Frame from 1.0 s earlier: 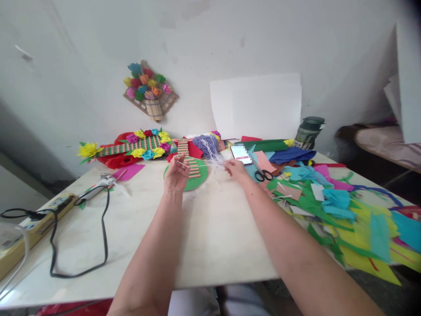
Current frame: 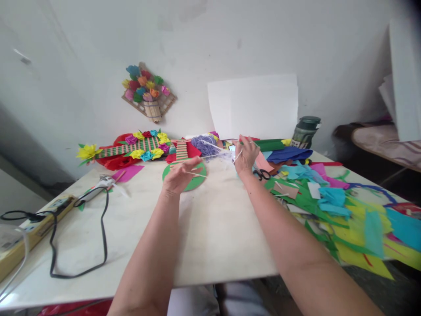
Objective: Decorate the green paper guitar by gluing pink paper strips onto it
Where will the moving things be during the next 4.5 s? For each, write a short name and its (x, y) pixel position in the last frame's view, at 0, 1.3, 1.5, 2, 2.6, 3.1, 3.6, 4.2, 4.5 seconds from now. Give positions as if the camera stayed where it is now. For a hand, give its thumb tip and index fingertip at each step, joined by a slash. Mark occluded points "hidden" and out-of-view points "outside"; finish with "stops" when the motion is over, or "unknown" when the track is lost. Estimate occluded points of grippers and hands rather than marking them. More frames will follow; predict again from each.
tangled white yarn: (222, 158) (216, 164) (212, 164) (212, 166) (215, 165) (216, 164) (214, 163) (212, 169) (214, 162)
left hand: (180, 167)/(185, 174) (200, 170)/(203, 184) (199, 169)/(207, 186) (208, 173)/(206, 188) (185, 162)/(185, 179) (203, 164)/(203, 185) (201, 166)/(203, 173) (195, 167)/(198, 175) (154, 159)/(165, 175)
right hand: (238, 144)/(231, 143) (211, 173)/(210, 176) (216, 163)/(212, 166) (219, 161)/(216, 159) (207, 180)/(203, 178) (227, 153)/(222, 152) (196, 189)/(195, 195) (213, 170)/(210, 162) (222, 167)/(217, 164)

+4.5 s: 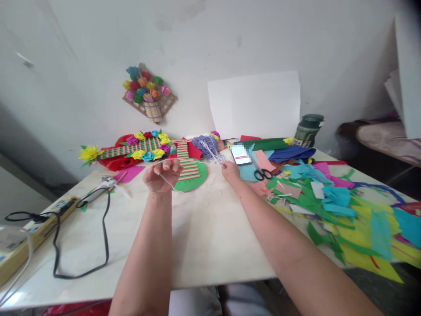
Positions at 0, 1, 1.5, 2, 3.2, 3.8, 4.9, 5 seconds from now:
tangled white yarn: (214, 162) (209, 173) (213, 172) (210, 179) (213, 171) (213, 172) (206, 187) (207, 187)
left hand: (154, 160)/(165, 176) (202, 171)/(201, 176) (212, 175)/(208, 178) (213, 169)/(210, 166) (161, 162)/(167, 170) (178, 160)/(185, 178) (212, 170)/(211, 170) (214, 171)/(211, 176)
right hand: (223, 166)/(218, 164) (216, 163)/(214, 163) (223, 160)/(219, 163) (213, 166)/(212, 167) (224, 167)/(219, 163) (232, 164)/(225, 158) (213, 167)/(210, 166) (213, 168)/(210, 166)

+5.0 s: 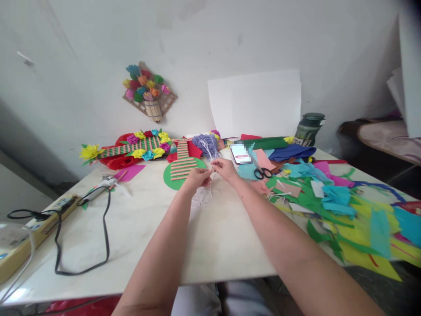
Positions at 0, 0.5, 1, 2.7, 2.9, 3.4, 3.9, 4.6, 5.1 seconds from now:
left hand: (214, 169)/(211, 174) (172, 167)/(176, 177) (200, 169)/(198, 167) (198, 166)/(192, 179) (206, 167)/(203, 163) (210, 171)/(208, 175) (201, 167)/(197, 175) (197, 164)/(197, 168) (204, 172)/(197, 181)
right hand: (213, 166)/(210, 165) (219, 166)/(216, 165) (218, 162)/(213, 161) (223, 161)/(216, 159) (215, 163)/(209, 162) (214, 166)/(208, 165) (217, 163)/(214, 161) (215, 165)/(211, 166) (218, 164)/(215, 160)

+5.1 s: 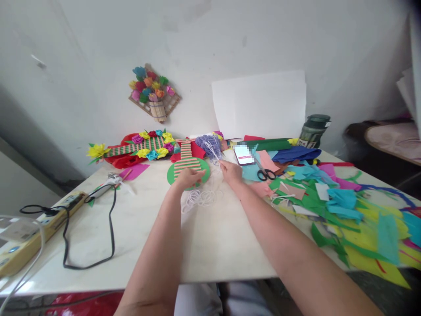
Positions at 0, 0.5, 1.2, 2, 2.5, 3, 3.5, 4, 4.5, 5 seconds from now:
left hand: (207, 172)/(200, 181) (217, 175)/(214, 179) (210, 171)/(207, 171) (211, 184)/(213, 186) (217, 176)/(213, 182) (210, 175)/(209, 179) (209, 175)/(210, 180) (194, 171)/(197, 179) (215, 172)/(210, 177) (213, 171)/(209, 177)
right hand: (221, 164)/(218, 161) (217, 168)/(212, 167) (222, 164)/(217, 161) (222, 165)/(217, 162) (213, 170)/(209, 168) (212, 169)/(209, 169) (211, 171)/(207, 165) (221, 164)/(217, 163) (215, 167)/(211, 165) (214, 169)/(208, 165)

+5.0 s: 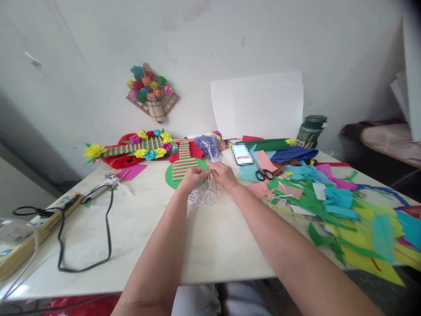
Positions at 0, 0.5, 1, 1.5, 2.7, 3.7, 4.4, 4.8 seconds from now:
left hand: (212, 172)/(208, 178) (207, 170)/(202, 182) (212, 176)/(209, 171) (216, 188)/(217, 189) (209, 176)/(206, 172) (218, 186)/(212, 178) (203, 178)/(203, 188) (205, 179)/(198, 169)
right hand: (213, 169)/(207, 165) (221, 164)/(215, 162) (212, 170)/(209, 169) (221, 164)/(217, 161) (214, 174)/(211, 170) (216, 176)/(212, 173) (226, 171)/(222, 168) (220, 173)/(214, 167)

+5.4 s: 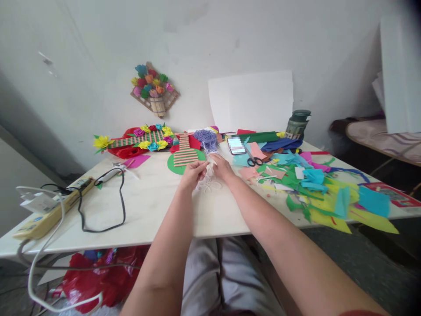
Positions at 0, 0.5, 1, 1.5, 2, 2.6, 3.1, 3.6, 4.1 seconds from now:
left hand: (208, 165)/(207, 167) (211, 163)/(209, 171) (212, 167)/(207, 164) (205, 163)/(202, 167) (203, 163)/(202, 166) (199, 161)/(197, 165) (203, 169)/(205, 172) (199, 163)/(200, 166) (204, 169)/(206, 172)
right hand: (215, 164)/(208, 156) (217, 159)/(211, 156) (210, 165)/(205, 161) (227, 160)/(225, 151) (216, 162)/(211, 162) (232, 149)/(229, 151) (232, 156)/(227, 152) (218, 165)/(211, 162) (234, 158)/(229, 156)

